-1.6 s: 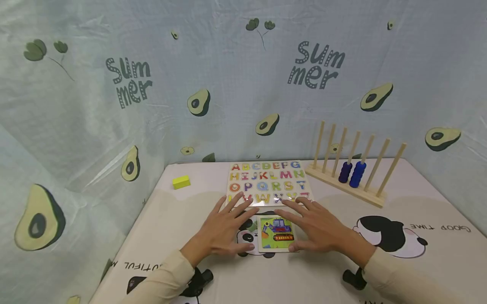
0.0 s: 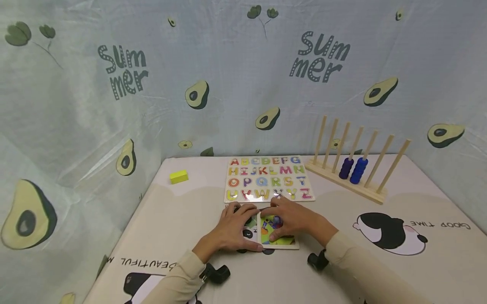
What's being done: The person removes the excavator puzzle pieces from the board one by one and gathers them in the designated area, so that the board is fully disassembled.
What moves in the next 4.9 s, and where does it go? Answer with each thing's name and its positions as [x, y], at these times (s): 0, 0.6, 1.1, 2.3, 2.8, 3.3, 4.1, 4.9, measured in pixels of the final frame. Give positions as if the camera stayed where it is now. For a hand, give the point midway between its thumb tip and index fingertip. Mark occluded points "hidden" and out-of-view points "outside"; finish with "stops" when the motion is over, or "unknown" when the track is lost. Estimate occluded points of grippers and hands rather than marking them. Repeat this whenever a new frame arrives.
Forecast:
green corner puzzle piece with excavator arm: [266, 220] [266, 218] [266, 219] [280, 211] [297, 213] [303, 214] [303, 216] hidden
right hand: [260, 228] [257, 228] [254, 226] [273, 210] [294, 207] [299, 210] [296, 209] [264, 225]

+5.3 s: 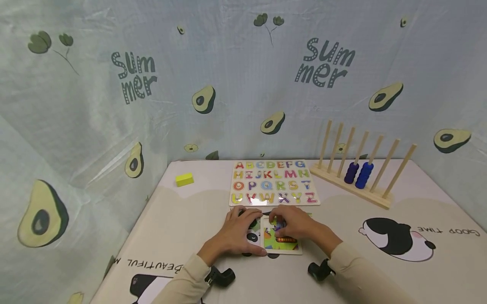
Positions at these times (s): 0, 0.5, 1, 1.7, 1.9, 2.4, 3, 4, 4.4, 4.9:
green and blue edge puzzle piece: [279, 223] [278, 222] [280, 216] [303, 209] [309, 211] [318, 216] [319, 218] hidden hidden hidden
right hand: [269, 229] [270, 226] [274, 216] [300, 208] [308, 210] [317, 214] [321, 217] [293, 217] [283, 225] [281, 229]

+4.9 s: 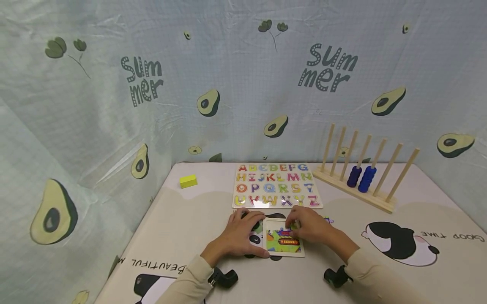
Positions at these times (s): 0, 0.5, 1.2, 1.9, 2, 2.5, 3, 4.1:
green corner puzzle piece with blue cab: [294, 225] [294, 225] [296, 218] [322, 212] [327, 213] [338, 219] [338, 221] hidden
right hand: [284, 231] [284, 231] [291, 218] [317, 211] [321, 210] [333, 215] [334, 219] [314, 215]

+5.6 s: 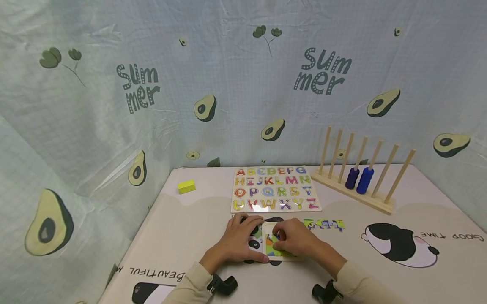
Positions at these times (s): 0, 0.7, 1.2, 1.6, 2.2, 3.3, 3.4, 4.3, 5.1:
puzzle piece with orange excavator bucket: [271, 241] [271, 239] [271, 239] [276, 236] [299, 228] [313, 237] [313, 237] [311, 235] hidden
right hand: [269, 241] [270, 241] [271, 235] [277, 233] [297, 224] [313, 235] [313, 235] [306, 231] [275, 241]

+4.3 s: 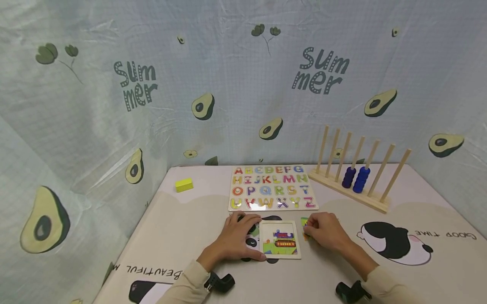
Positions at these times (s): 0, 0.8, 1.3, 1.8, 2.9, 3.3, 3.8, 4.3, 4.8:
purple and red center puzzle piece: [280, 238] [280, 238] [280, 237] [280, 234] [315, 227] [323, 230] [325, 235] stops
right hand: [303, 229] [272, 239] [272, 238] [272, 235] [309, 222] [318, 225] [322, 232] stops

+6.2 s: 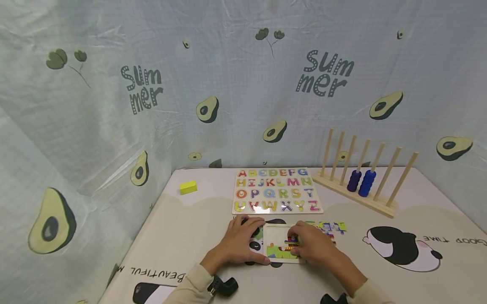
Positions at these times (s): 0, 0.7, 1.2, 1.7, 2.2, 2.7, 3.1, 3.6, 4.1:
puzzle piece with red excavator rear: [292, 241] [293, 239] [294, 236] [315, 230] [334, 231] [343, 236] stops
right hand: [285, 245] [285, 244] [287, 237] [308, 230] [331, 229] [339, 233] [340, 234] [340, 235] [337, 226]

